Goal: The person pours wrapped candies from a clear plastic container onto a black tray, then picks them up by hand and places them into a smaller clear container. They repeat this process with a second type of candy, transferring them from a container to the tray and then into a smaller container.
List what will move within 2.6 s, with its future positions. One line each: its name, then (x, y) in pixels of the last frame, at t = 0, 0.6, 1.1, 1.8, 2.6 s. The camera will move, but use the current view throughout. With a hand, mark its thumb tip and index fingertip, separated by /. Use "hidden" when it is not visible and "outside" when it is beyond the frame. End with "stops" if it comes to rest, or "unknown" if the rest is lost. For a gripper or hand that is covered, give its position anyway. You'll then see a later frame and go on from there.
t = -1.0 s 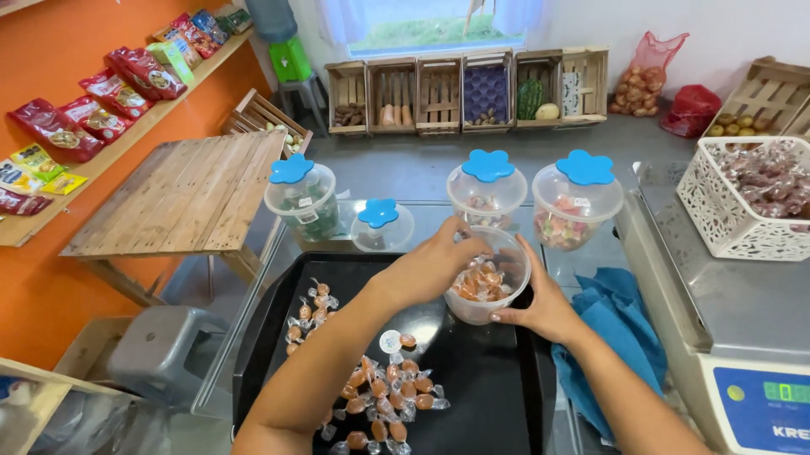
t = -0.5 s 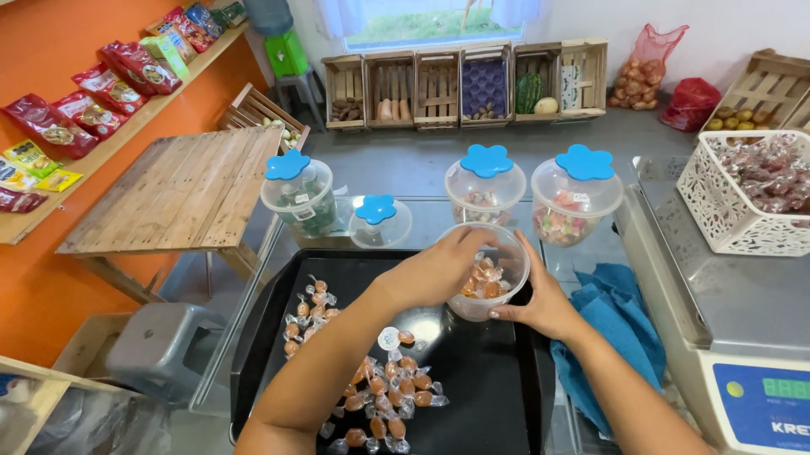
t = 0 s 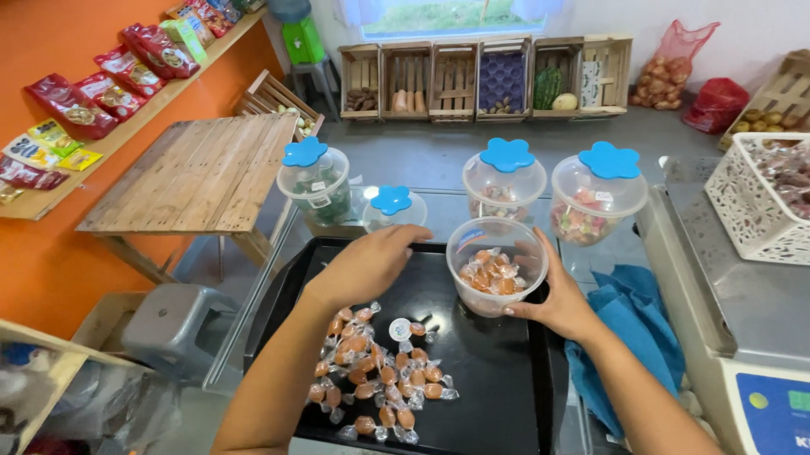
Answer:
handful of wrapped orange candies: hidden (416, 360) (412, 360) (409, 328) (470, 251)
left hand: (410, 259)/(430, 239) (416, 384)/(431, 358) (399, 386)/(423, 371) (409, 340)/(411, 325) (467, 264)/(481, 254)

